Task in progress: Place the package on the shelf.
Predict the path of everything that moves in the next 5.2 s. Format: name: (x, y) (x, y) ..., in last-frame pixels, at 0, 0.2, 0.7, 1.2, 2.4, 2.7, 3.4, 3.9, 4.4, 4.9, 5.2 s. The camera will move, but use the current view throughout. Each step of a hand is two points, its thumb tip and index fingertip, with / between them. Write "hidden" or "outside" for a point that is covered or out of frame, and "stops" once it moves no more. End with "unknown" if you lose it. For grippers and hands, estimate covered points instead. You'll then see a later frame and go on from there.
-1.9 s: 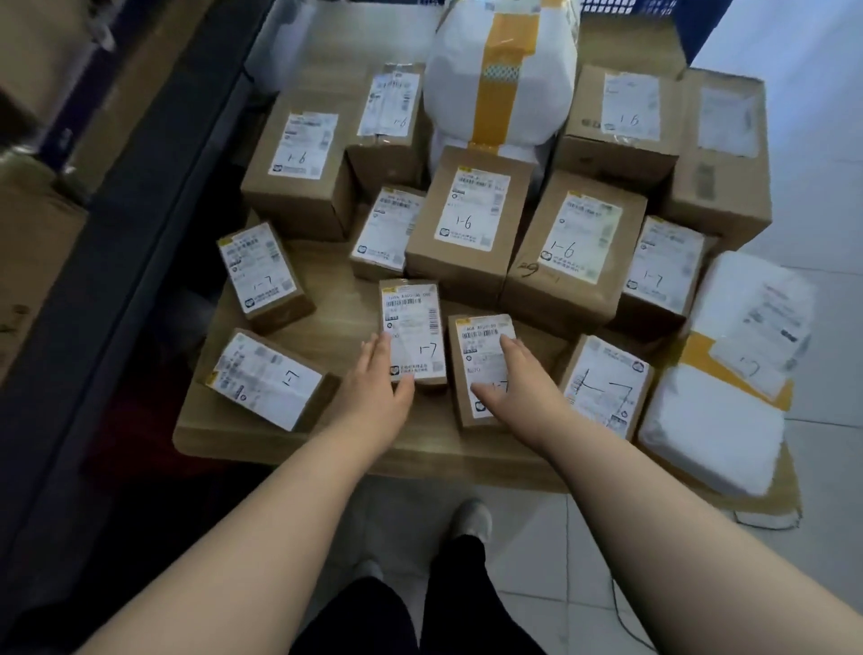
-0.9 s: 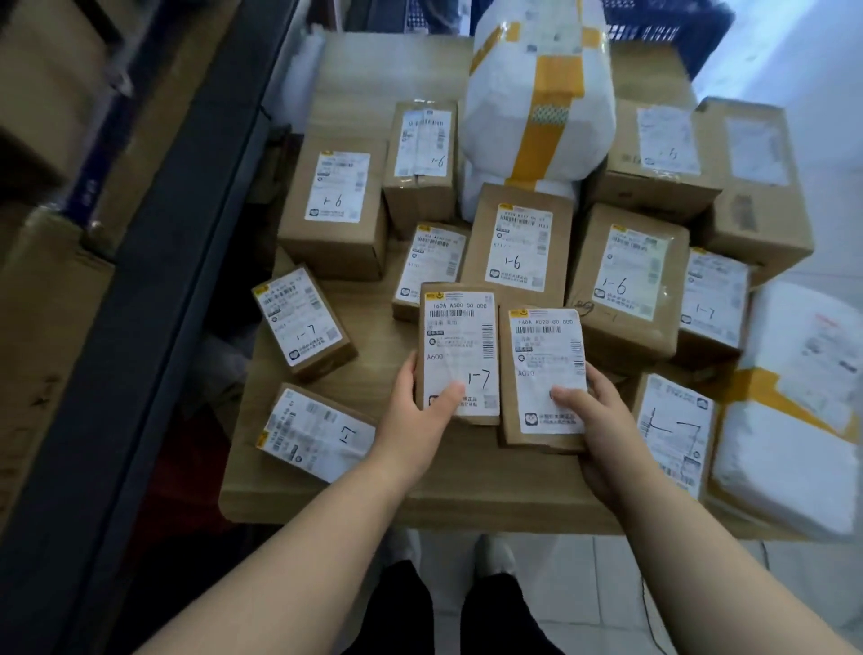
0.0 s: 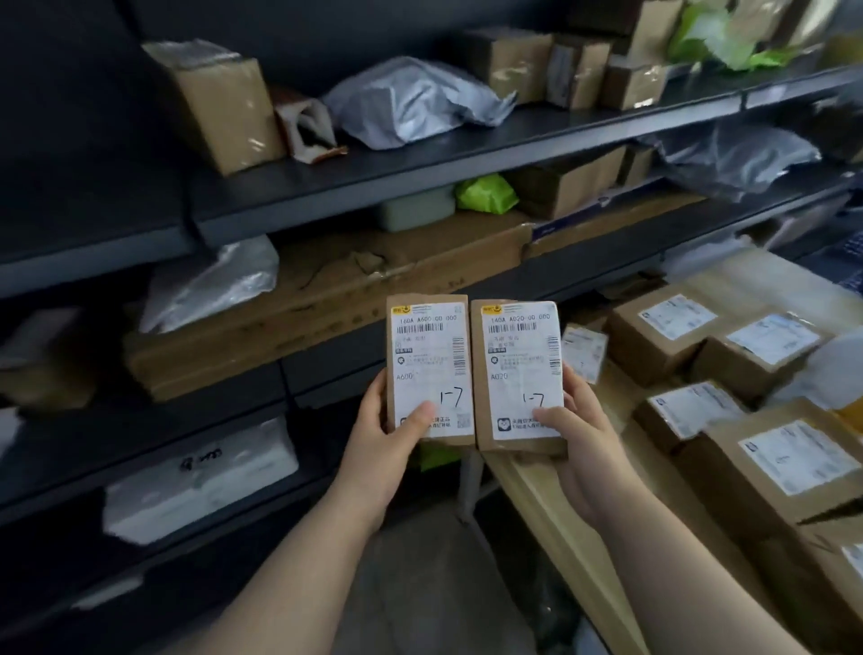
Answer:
small cardboard box marked 1-7: (430, 370) (280, 400) outside hidden hidden hidden hidden hidden hidden hidden hidden
small cardboard box marked 1-7: (519, 374) (386, 379) outside hidden hidden hidden hidden hidden hidden hidden hidden
left hand: (436, 402)/(396, 362) (291, 437)/(252, 395) outside unknown
right hand: (532, 409)/(548, 358) (397, 414)/(412, 363) outside unknown

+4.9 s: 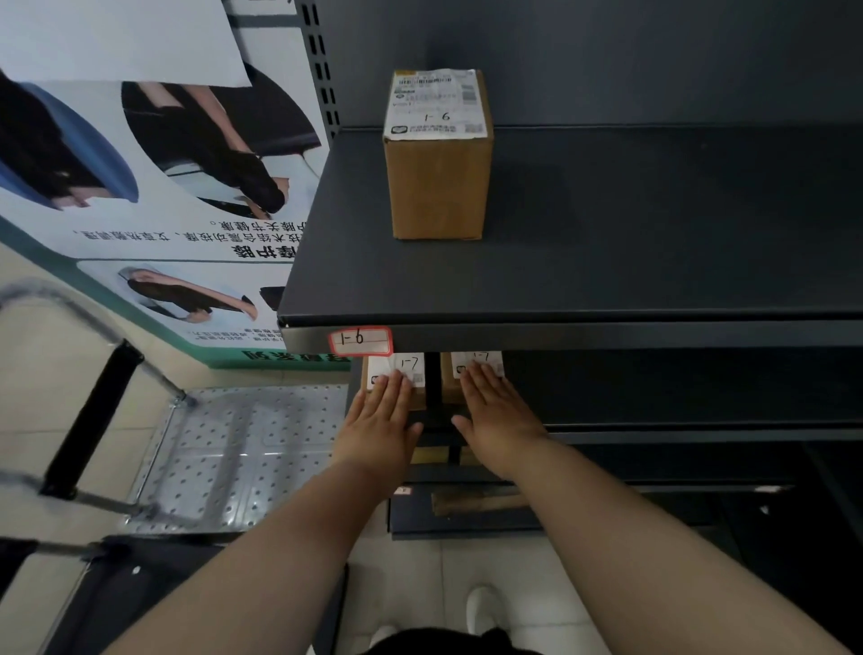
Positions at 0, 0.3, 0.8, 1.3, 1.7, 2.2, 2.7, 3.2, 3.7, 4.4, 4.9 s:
left hand: (418, 415)/(406, 368) (416, 402)/(405, 357) (444, 423)/(439, 371) (500, 498)/(503, 435) outside unknown
right hand: (453, 411)/(464, 363) (447, 397)/(455, 354) (464, 424)/(481, 374) (550, 512)/(580, 455) outside unknown

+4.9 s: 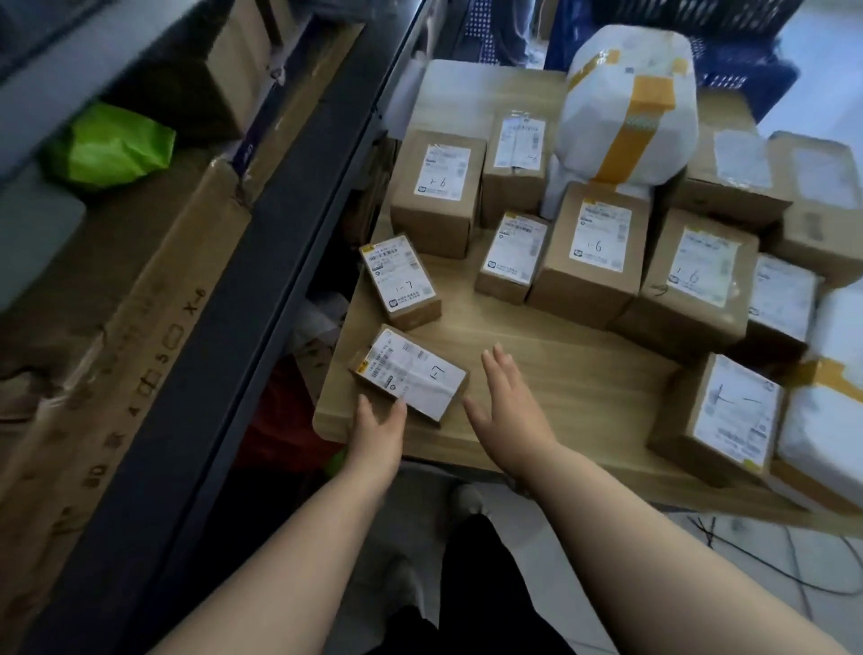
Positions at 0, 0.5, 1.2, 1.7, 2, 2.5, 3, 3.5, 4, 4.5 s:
small cardboard box marked 1-7: (410, 374) (376, 368) (393, 276) (416, 290) (428, 309) (417, 302) outside hidden hidden hidden
small cardboard box with faint 1-7 mark: (512, 255) (512, 255) (511, 249) (502, 312) (491, 331) (491, 310) (216, 549) hidden hidden hidden
left hand: (400, 395)/(360, 390) (398, 375)/(385, 380) (406, 281)/(381, 295) (435, 299)/(397, 304) (452, 316)/(407, 320) (432, 312)/(409, 314) outside unknown
right hand: (462, 392)/(486, 342) (417, 387)/(421, 363) (488, 286)/(488, 247) (493, 322)/(518, 281) (474, 347)/(512, 330) (495, 307)/(526, 275) (245, 609)/(242, 506) unknown

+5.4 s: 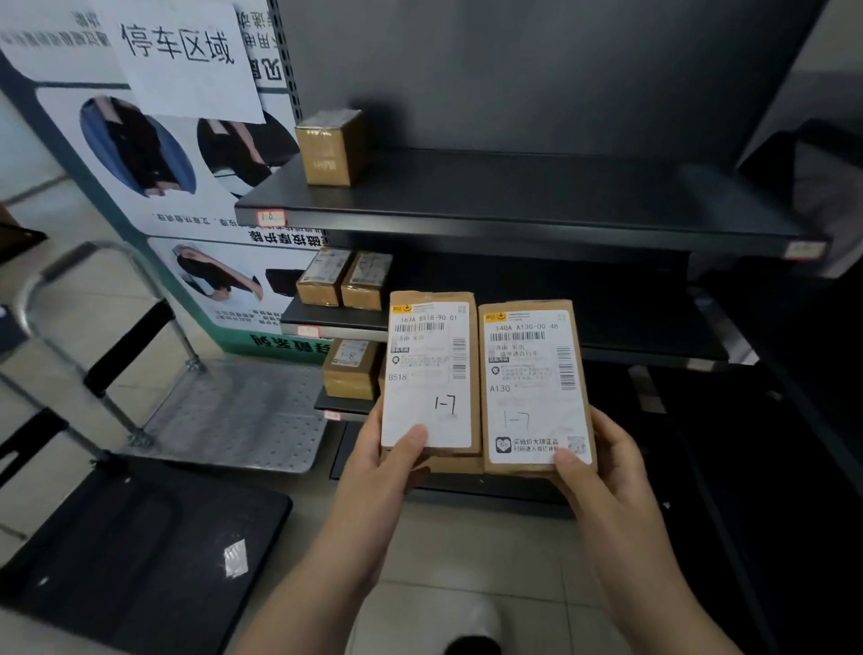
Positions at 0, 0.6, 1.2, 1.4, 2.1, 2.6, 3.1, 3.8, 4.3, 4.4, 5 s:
small cardboard box marked 1-7: (431, 380) (430, 269) (405, 266) (399, 264) (396, 254) (397, 256) (391, 247) (432, 267) hidden hidden hidden
small cardboard box with faint 1-7 mark: (535, 388) (481, 291) (452, 304) (447, 303) (446, 292) (444, 292) (447, 286) (447, 286) hidden hidden hidden
left hand: (418, 428)/(410, 386) (419, 313)/(404, 313) (401, 306)/(401, 309) (399, 299)/(393, 303) (413, 322)/(410, 297) (417, 307)/(414, 281) (425, 299)/(420, 272) (676, 469)/(697, 422) unknown
right hand: (554, 452)/(572, 404) (493, 309)/(505, 297) (457, 308)/(469, 308) (457, 304)/(463, 304) (434, 327)/(450, 298) (434, 308)/(445, 285) (437, 308)/(452, 283) (679, 469)/(719, 435) unknown

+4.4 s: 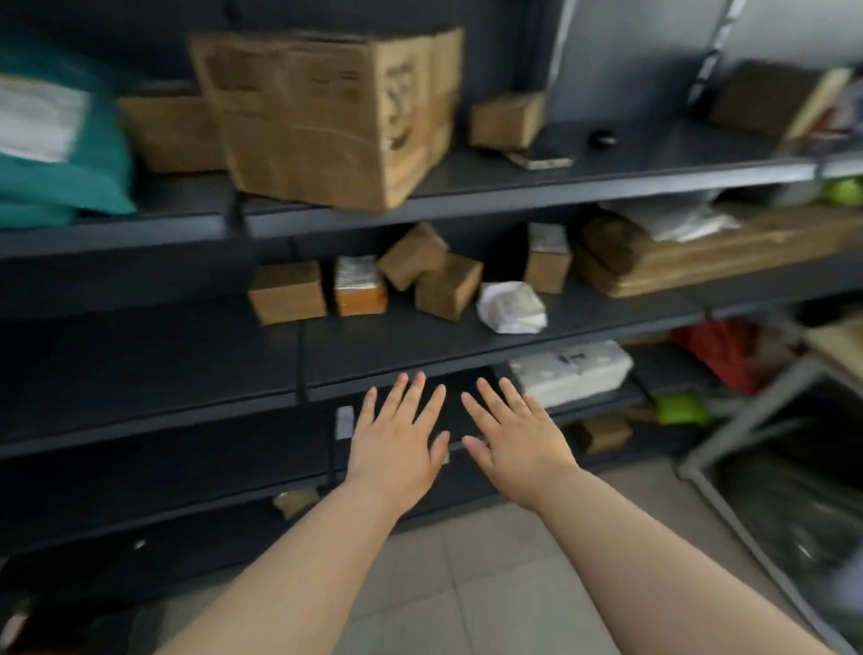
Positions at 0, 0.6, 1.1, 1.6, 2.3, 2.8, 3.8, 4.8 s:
left hand: (449, 426)/(443, 375) (678, 457)/(692, 415) outside outside outside outside outside outside
right hand: (463, 429)/(465, 384) (721, 522)/(741, 485) outside outside outside outside outside outside

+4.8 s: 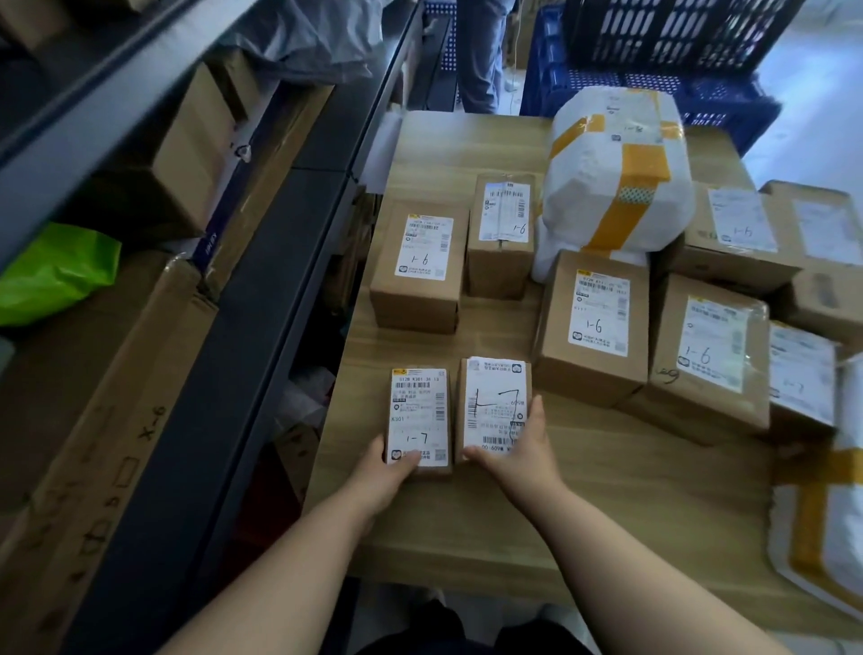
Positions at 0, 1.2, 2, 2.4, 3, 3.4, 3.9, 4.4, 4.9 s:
small cardboard box marked 1-7: (418, 420) outside hidden hidden hidden hidden hidden hidden hidden
cardboard box with large 1-7 mark: (494, 408) outside hidden hidden hidden hidden hidden hidden hidden
right hand: (462, 452)/(535, 392) outside/(471, 592) unknown

